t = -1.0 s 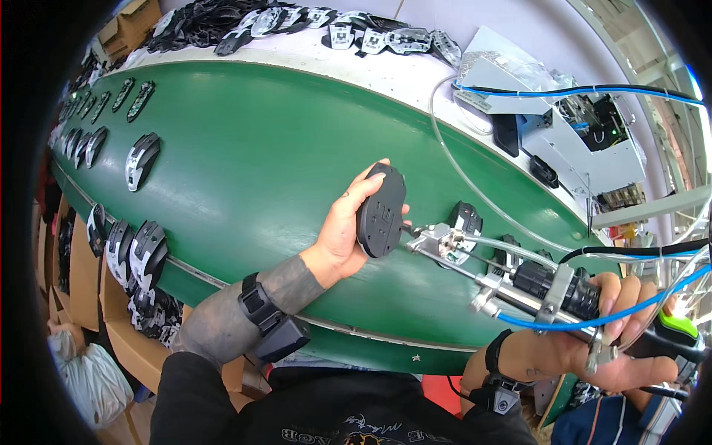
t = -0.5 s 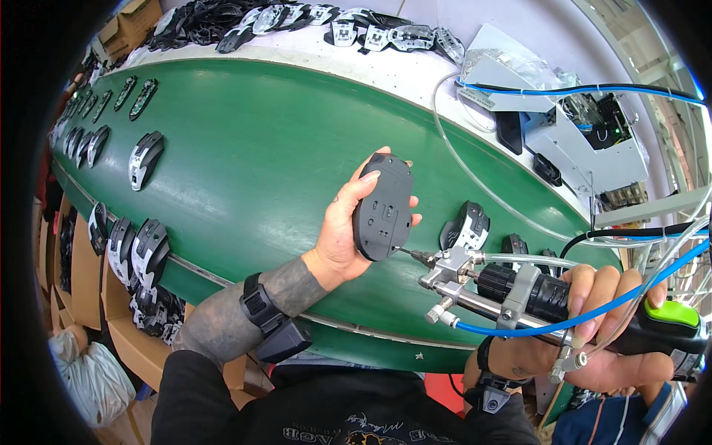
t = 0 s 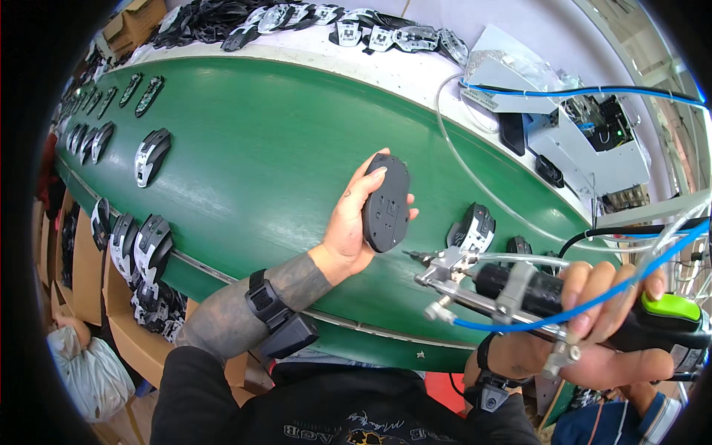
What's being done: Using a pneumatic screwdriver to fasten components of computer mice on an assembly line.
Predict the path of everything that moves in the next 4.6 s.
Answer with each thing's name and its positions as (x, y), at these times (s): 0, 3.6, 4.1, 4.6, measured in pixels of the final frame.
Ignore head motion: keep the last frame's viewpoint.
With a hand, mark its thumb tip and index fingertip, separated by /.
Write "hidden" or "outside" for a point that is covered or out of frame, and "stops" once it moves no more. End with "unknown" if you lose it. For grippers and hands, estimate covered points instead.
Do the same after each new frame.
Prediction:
pneumatic screwdriver: (545, 295) hidden hidden (579, 330)
black and silver mouse: (385, 202) (431, 234) stops
left hand: (377, 172)/(391, 154) (414, 240)/(433, 216) (416, 244)/(432, 221) (416, 245)/(431, 223)

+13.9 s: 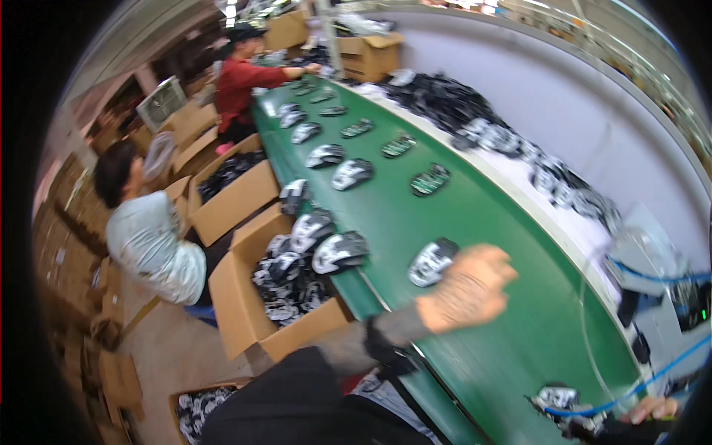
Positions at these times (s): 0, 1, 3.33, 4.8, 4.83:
pneumatic screwdriver: (612, 428) (618, 435) hidden (622, 412) (623, 414)
black and silver mouse: (433, 263) (438, 178) (515, 261) (545, 339) (543, 338)
left hand: (498, 295)/(507, 275) (451, 191)/(441, 165) (525, 270)/(527, 250) (542, 322)/(552, 321) (541, 320)/(549, 318)

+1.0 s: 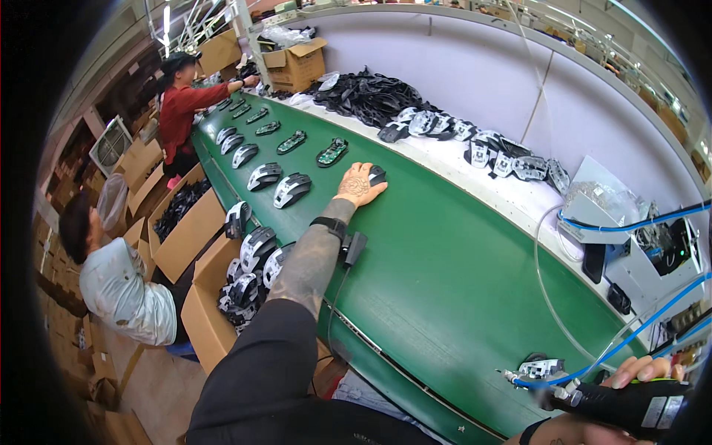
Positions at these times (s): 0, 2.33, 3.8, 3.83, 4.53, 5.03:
pneumatic screwdriver: (601, 402) hidden (605, 373) (607, 375) (595, 366) (574, 379)
black and silver mouse: (372, 176) (459, 239) (489, 317) (488, 317) (491, 336) (486, 301)
left hand: (387, 186)/(374, 162) (472, 248)/(471, 228) (495, 297)/(509, 293) (494, 294)/(506, 291) (504, 314)/(520, 315) (487, 274)/(503, 270)

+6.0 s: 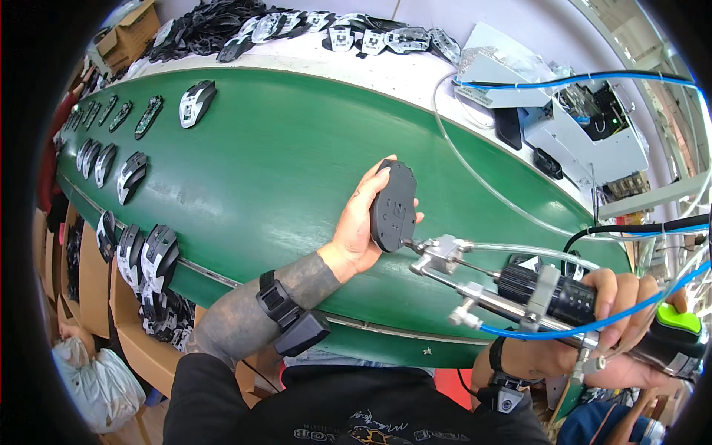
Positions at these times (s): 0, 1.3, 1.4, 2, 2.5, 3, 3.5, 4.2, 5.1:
pneumatic screwdriver: (567, 300) (608, 298) (608, 299) (591, 260) (589, 260) (603, 277) (593, 267) (593, 275) (598, 287)
black and silver mouse: (394, 206) (481, 229) stops
black and silver mouse: (197, 103) (235, 101) (281, 110) (423, 228) (426, 235) (421, 226) (434, 242) (364, 198) (364, 198)
left hand: (384, 172)/(398, 160) (250, 103)/(233, 85) (302, 114)/(283, 87) (420, 194)/(436, 178) (419, 202)/(437, 185) (417, 194)/(429, 183) (428, 209)/(446, 198) (420, 218)/(429, 178) (436, 232)/(438, 232)
right hand: (664, 381)/(684, 291) (675, 336)/(665, 254) (674, 348)/(670, 260) (668, 356)/(684, 250) (670, 361)/(679, 264) (667, 379)/(681, 289) (668, 363)/(688, 263) (669, 367)/(691, 273) (667, 357)/(680, 278)

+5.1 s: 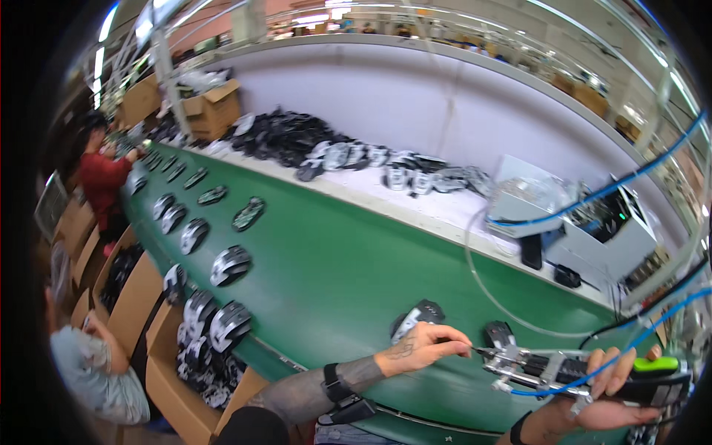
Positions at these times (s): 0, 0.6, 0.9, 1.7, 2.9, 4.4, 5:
pneumatic screwdriver: (578, 372) (584, 370) (584, 368) (581, 369) (551, 387) (562, 377) hidden
black and silver mouse: (417, 320) (428, 323) (446, 335) (439, 326) stops
black and silver mouse top shell: (230, 326) (230, 326) (230, 326) (230, 326) (230, 326) (244, 326) (188, 318)
left hand: (464, 346)/(466, 347) (456, 335)/(455, 309) (453, 317)/(463, 303) (440, 304)/(449, 296) (438, 303)/(448, 292) (253, 333)/(226, 308) (201, 329)/(171, 308)
right hand: (651, 407)/(655, 344) (656, 417)/(649, 360) (658, 417)/(667, 332) (654, 420)/(662, 346) (646, 420)/(645, 353) (663, 375)/(646, 314) unknown

